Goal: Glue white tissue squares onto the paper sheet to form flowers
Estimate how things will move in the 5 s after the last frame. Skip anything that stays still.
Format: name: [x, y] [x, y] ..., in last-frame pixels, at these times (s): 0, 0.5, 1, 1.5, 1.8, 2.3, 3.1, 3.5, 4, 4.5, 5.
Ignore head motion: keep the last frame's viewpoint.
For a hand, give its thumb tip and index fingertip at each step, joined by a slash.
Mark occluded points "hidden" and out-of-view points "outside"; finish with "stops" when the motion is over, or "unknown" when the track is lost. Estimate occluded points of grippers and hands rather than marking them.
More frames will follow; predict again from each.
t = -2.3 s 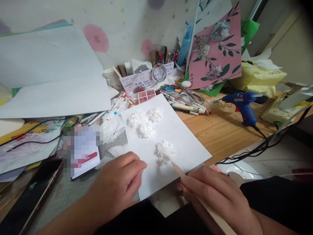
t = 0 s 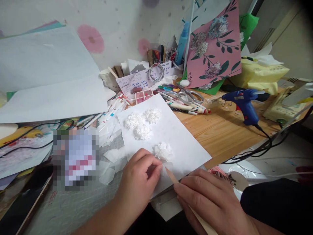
wooden craft stick: [194, 210] [183, 202] [191, 202] [198, 209] [198, 219] [193, 212] [196, 220] [196, 206] [189, 200] [197, 198] [200, 203]
white tissue square: [114, 155] [114, 155] [114, 155] [114, 155] [114, 155] [114, 155] [163, 166] [163, 164] [165, 166] [160, 165] [158, 169]
left hand: [157, 164]/[160, 169] [156, 166]/[164, 165] [154, 168]/[164, 170] [157, 172]/[163, 174] [115, 174]/[118, 171] [111, 179]/[115, 172] [161, 166]/[165, 170] [158, 165]/[162, 170] [159, 171]/[166, 173] [158, 179]/[164, 179] [142, 187]/[150, 188]
right hand: [183, 193]/[174, 191] [178, 186]/[169, 183] [185, 193]/[176, 192] [183, 191]/[178, 194] [181, 198]/[171, 194] [183, 199]/[172, 192] [179, 197]/[171, 195] [190, 193]/[178, 193] [183, 186]/[171, 182] [184, 188]/[173, 183] [185, 188]/[173, 185]

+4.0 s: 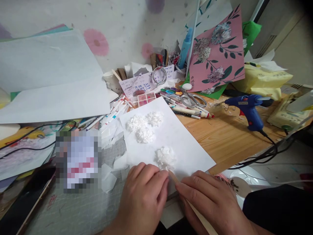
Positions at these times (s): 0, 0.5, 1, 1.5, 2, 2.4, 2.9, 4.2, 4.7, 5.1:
wooden craft stick: [195, 209] [204, 207] [207, 213] [203, 209] [204, 212] [202, 209] [204, 210] stops
white tissue square: [168, 171] [164, 170] [162, 174] [162, 174] hidden hidden hidden hidden hidden hidden
white tissue square: [121, 163] [121, 163] [121, 163] [121, 163] [119, 168] [113, 170] hidden [122, 166] [117, 168] [119, 166]
left hand: [163, 176]/[169, 178] [162, 185]/[168, 185] [145, 192]/[153, 194] [114, 166]/[119, 161] [116, 164]/[117, 165] [114, 161]/[107, 168] unknown
right hand: [187, 193]/[175, 189] [189, 195]/[178, 191] [191, 196]/[178, 192] [192, 200]/[180, 192] [193, 203]/[182, 195] [195, 202]/[184, 195] [194, 204]/[182, 195] [195, 207]/[183, 194] stops

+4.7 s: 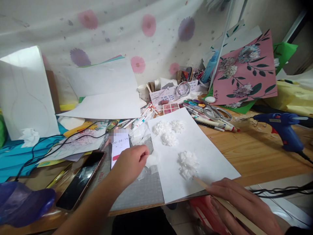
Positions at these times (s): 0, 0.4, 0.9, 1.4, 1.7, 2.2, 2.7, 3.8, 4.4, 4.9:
wooden craft stick: [230, 208] [230, 208] [237, 214] [246, 190] [185, 133] [173, 143] [171, 145] [206, 158] [207, 162] [210, 162]
white tissue square: [150, 160] [150, 159] [172, 165] [188, 167] [184, 167] [184, 167] [185, 169] [183, 170] stops
left hand: [145, 155]/[147, 160] [144, 160]/[146, 158] [165, 161]/[168, 158] [177, 168]/[180, 168] [177, 167]/[180, 169] [180, 167]/[182, 170] [180, 167]/[182, 169] [174, 169]/[182, 169] [151, 161]/[157, 160] [145, 161]/[146, 162]
right hand: [220, 203]/[209, 191] [220, 204]/[209, 193] [218, 199]/[207, 190] [218, 177]/[210, 172] [178, 133]/[181, 142] [167, 146]/[176, 150] [167, 149]/[179, 153] [194, 159]/[193, 166] [199, 162]/[195, 172] [199, 163]/[195, 175]

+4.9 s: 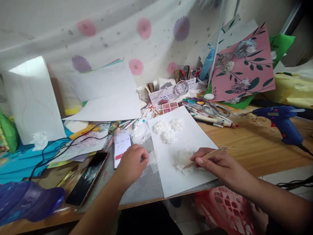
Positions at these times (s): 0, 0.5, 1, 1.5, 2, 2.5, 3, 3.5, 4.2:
wooden craft stick: [204, 157] [203, 157] [204, 155] [198, 139] [175, 145] [172, 146] [203, 145] [200, 154] [207, 163]
white tissue square: [151, 157] [149, 158] [170, 157] [181, 165] [181, 165] [182, 165] [183, 164] [180, 164] hidden
left hand: [144, 159]/[145, 161] [148, 157]/[148, 157] [166, 156]/[166, 161] [178, 165]/[179, 169] [178, 164]/[178, 168] [178, 166]/[179, 165] [177, 166]/[180, 169] [164, 160]/[169, 160] [159, 149]/[161, 145]
right hand: [193, 158]/[191, 170] [194, 159]/[191, 171] [193, 157]/[194, 170] [189, 140]/[190, 151] [170, 147]/[178, 155] [170, 151]/[177, 158] [193, 143]/[194, 153] [191, 154]/[190, 166] [196, 164]/[193, 171]

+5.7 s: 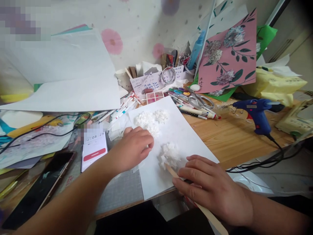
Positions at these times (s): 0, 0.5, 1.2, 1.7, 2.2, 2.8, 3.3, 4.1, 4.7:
wooden craft stick: [197, 202] [195, 199] [198, 201] [203, 199] [200, 188] [199, 185] [212, 178] [207, 192] [208, 194]
white tissue square: hidden [147, 145] [167, 160] [171, 160] [171, 158] [170, 160] [171, 157] [168, 161] hidden
left hand: [150, 147]/[150, 152] [150, 142]/[152, 142] [164, 150]/[163, 153] [165, 155]/[167, 157] [160, 157]/[165, 161] [161, 160]/[165, 164] [165, 159]/[167, 158] [144, 135]/[144, 137] [139, 149]/[139, 151]
right hand: [184, 188]/[174, 184] [185, 185]/[175, 182] [187, 186]/[174, 181] [192, 194]/[183, 187] [185, 177]/[175, 172] [186, 179]/[176, 174] [195, 169]/[183, 166] [193, 183]/[179, 177] [192, 185]/[180, 180]

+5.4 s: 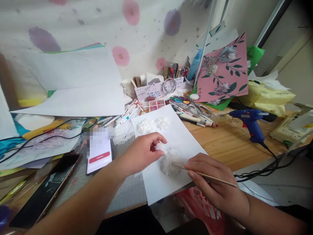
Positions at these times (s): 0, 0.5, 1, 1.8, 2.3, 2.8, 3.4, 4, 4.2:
wooden craft stick: [205, 176] [201, 171] [200, 174] [204, 166] [189, 153] [175, 149] [196, 142] [214, 154] [219, 161]
white tissue square: [163, 149] [165, 154] [172, 157] [170, 161] [167, 161] [166, 161] [169, 162] [164, 160] hidden
left hand: [162, 152]/[165, 145] [160, 153]/[164, 151] [163, 158]/[168, 159] [163, 162]/[167, 169] [163, 162]/[165, 167] [160, 160]/[163, 165] [163, 156]/[162, 159] [139, 169]/[141, 160] [136, 165]/[139, 168]
right hand: [191, 172]/[181, 167] [189, 171]/[178, 164] [189, 174]/[178, 167] [191, 166]/[183, 162] [177, 155]/[172, 160] [166, 153]/[167, 163] [185, 143]/[185, 151] [204, 159]/[202, 166] [205, 166]/[200, 172]

